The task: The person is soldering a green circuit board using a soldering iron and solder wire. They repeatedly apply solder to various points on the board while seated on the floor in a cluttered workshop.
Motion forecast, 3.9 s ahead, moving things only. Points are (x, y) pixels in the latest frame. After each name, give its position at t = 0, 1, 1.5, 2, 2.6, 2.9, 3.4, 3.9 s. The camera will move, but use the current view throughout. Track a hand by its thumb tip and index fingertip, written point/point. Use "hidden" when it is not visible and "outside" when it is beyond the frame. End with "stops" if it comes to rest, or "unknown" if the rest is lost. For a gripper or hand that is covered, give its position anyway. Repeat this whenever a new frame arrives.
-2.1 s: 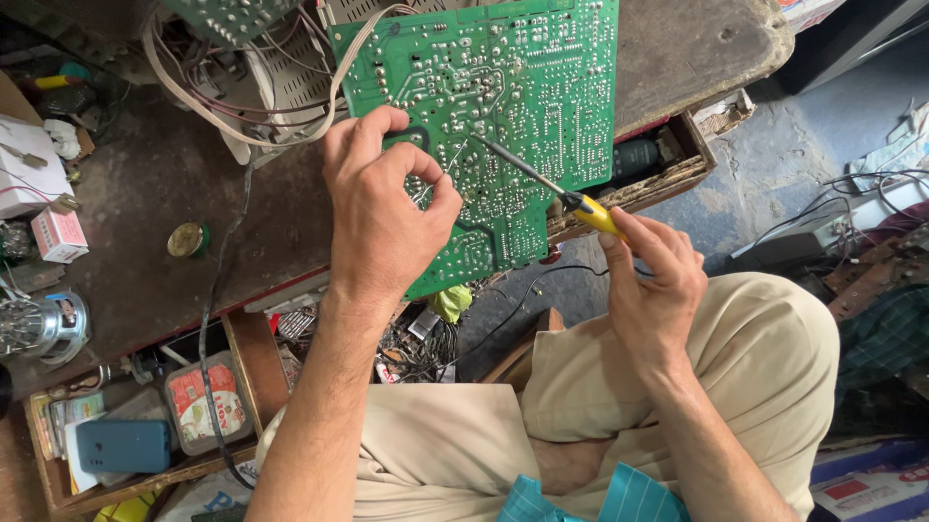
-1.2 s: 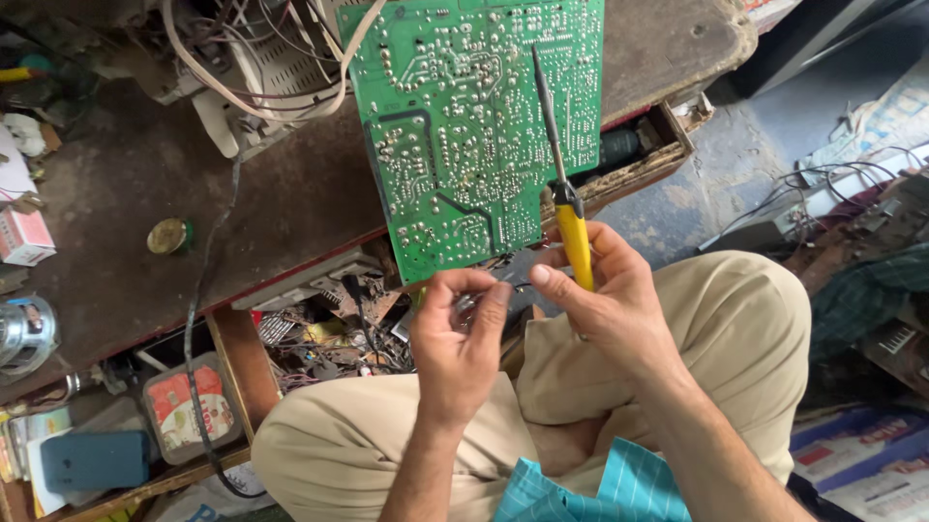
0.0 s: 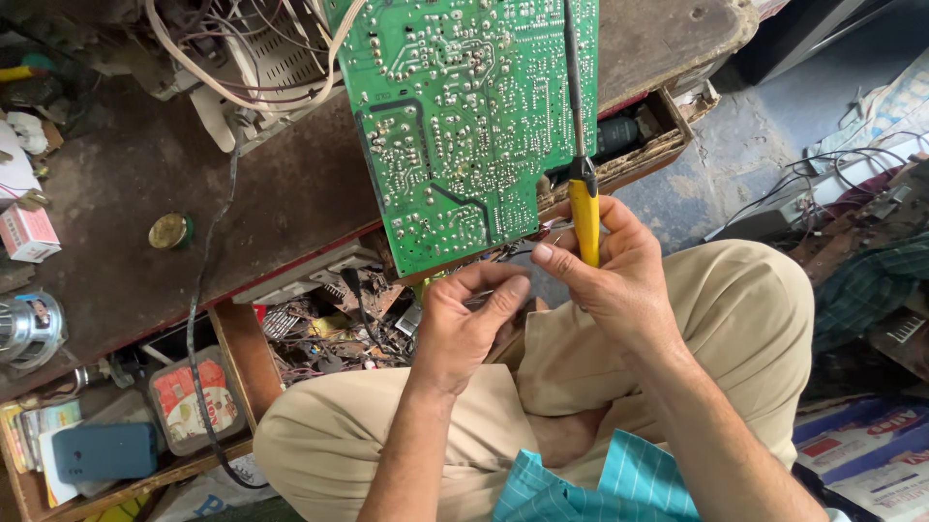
yellow-handled soldering iron: (584, 181) (597, 168) (594, 167) (610, 159) (584, 202) (574, 215) (564, 213) (561, 211)
coil of solder wire: (493, 293) (484, 276) (492, 273) (489, 269) (399, 223) (435, 173) (448, 161) (449, 161)
left hand: (524, 287)/(530, 283) (518, 250)/(510, 249) (524, 245)/(518, 241) (518, 244)/(511, 243) (426, 190)/(418, 191) (441, 175)/(432, 172) (448, 167)/(439, 168) (451, 167)/(441, 168)
right hand: (539, 249)/(558, 212) (553, 225)/(573, 193) (553, 222)/(571, 192) (565, 213)/(586, 184) (594, 243)/(608, 203) (594, 249)/(604, 222) (587, 242)/(591, 218) (583, 242)/(585, 216)

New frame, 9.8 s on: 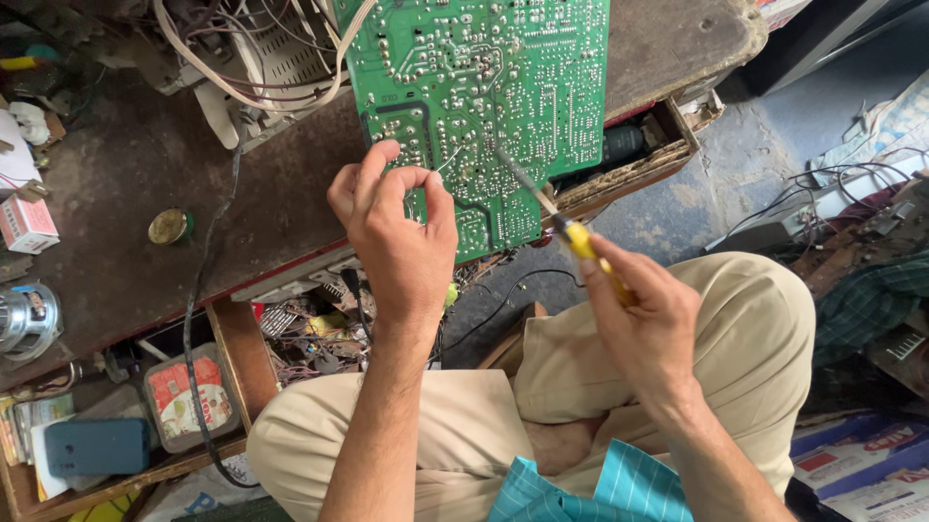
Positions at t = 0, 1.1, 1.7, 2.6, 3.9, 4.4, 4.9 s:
yellow-handled soldering iron: (568, 229) (207, 277) (159, 248) (576, 243) (537, 245) (535, 244) (552, 244)
coil of solder wire: (437, 171) (29, 413) (99, 515) (418, 193) (418, 186) (415, 185) (424, 185)
left hand: (433, 180)/(424, 181) (28, 428)/(31, 431) (113, 460)/(108, 462) (420, 201)/(407, 198) (410, 198)/(402, 200) (411, 197)/(403, 200) (422, 195)/(410, 200)
right hand: (590, 265)/(595, 236) (257, 304)/(238, 275) (176, 252)/(172, 240) (598, 285)/(611, 252) (560, 280)/(562, 249) (557, 281)/(559, 250) (573, 281)/(579, 249)

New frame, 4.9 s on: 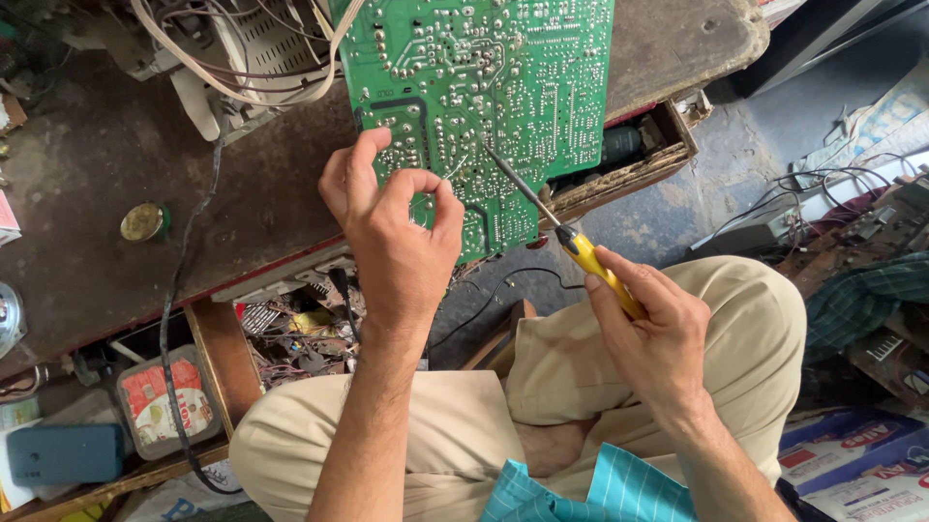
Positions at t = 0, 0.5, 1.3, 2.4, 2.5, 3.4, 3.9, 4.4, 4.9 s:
yellow-handled soldering iron: (573, 241) (571, 254) (563, 243) (540, 233) (538, 234) (541, 229) stops
coil of solder wire: (446, 178) (436, 181) (435, 184) (421, 175) (421, 175) (425, 175) (419, 168) (322, 170) (307, 213)
left hand: (443, 188)/(432, 193) (427, 193)/(421, 196) (426, 195)/(419, 198) (415, 187)/(404, 185) (415, 189)/(406, 188) (417, 185)/(408, 186) (418, 177)/(398, 176) (319, 168)/(315, 168) (307, 220)/(301, 219)
right hand: (594, 278)/(601, 246) (594, 288)/(600, 258) (588, 281)/(594, 250) (564, 266)/(567, 237) (565, 266)/(566, 237) (566, 257)/(566, 228) (566, 258)/(563, 231) (565, 260)/(565, 233) (573, 260)/(572, 233)

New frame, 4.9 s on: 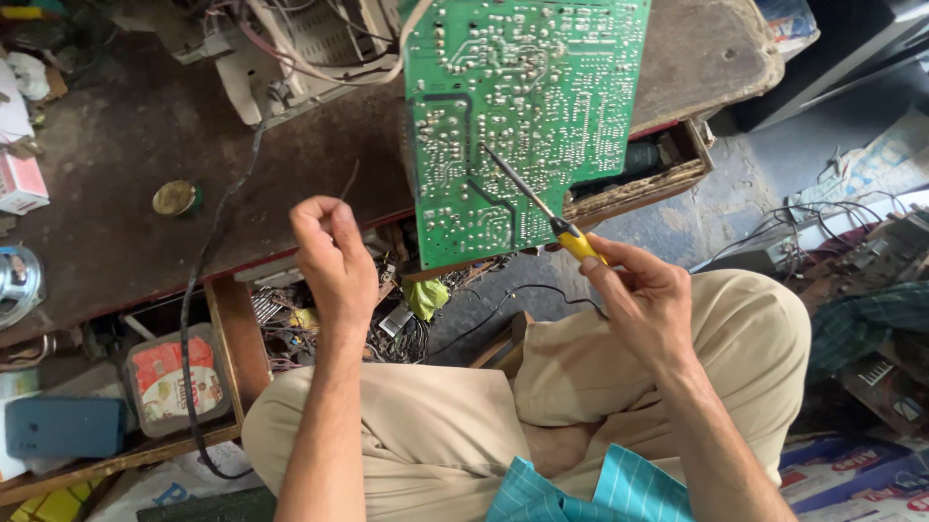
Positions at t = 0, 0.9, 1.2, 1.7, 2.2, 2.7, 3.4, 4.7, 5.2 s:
coil of solder wire: (343, 200) (352, 263) (446, 190) (462, 179) (365, 162) (440, 147) (440, 141) (438, 152) (437, 153)
left hand: (342, 207)/(335, 206) (371, 224)/(359, 228) (446, 194)/(429, 195) (457, 190)/(444, 187) (370, 172)/(362, 173) (440, 153)/(432, 123) (442, 142)/(436, 125) (434, 151)/(440, 110) (434, 151)/(443, 108)

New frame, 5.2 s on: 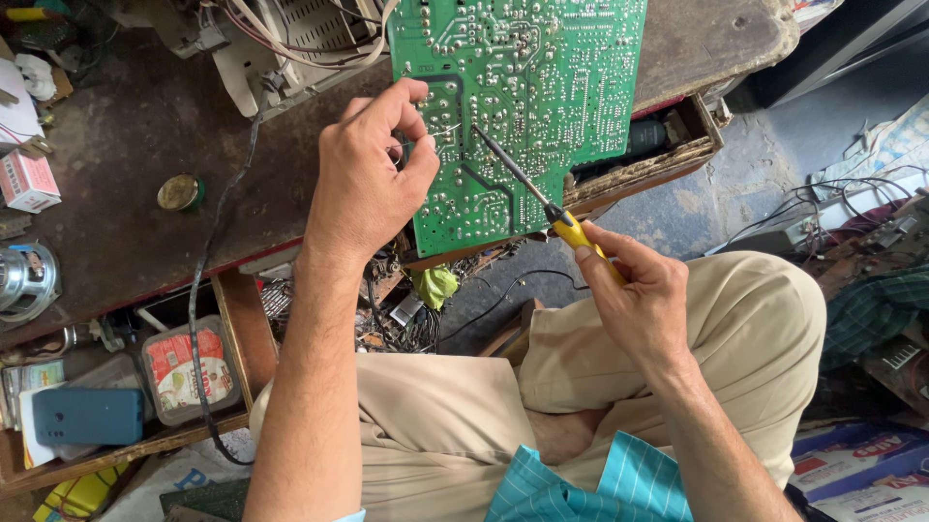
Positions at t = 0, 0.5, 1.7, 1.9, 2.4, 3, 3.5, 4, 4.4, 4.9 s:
yellow-handled soldering iron: (560, 219) (560, 219) (561, 218) (561, 218) (616, 198) (567, 217) (557, 221) stops
coil of solder wire: (428, 138) (426, 137) (418, 120) (419, 119) (422, 121) (431, 135) stops
left hand: (425, 135)/(432, 91) (423, 134)/(428, 97) (421, 121)/(406, 111) (422, 120)/(408, 111) (426, 121)/(410, 114) (433, 136)/(435, 100) stops
right hand: (585, 250)/(587, 223) (586, 250)/(587, 222) (587, 249)/(588, 221) (587, 249)/(588, 221) (637, 234)/(645, 207) (592, 249)/(595, 221) (582, 251)/(583, 224) stops

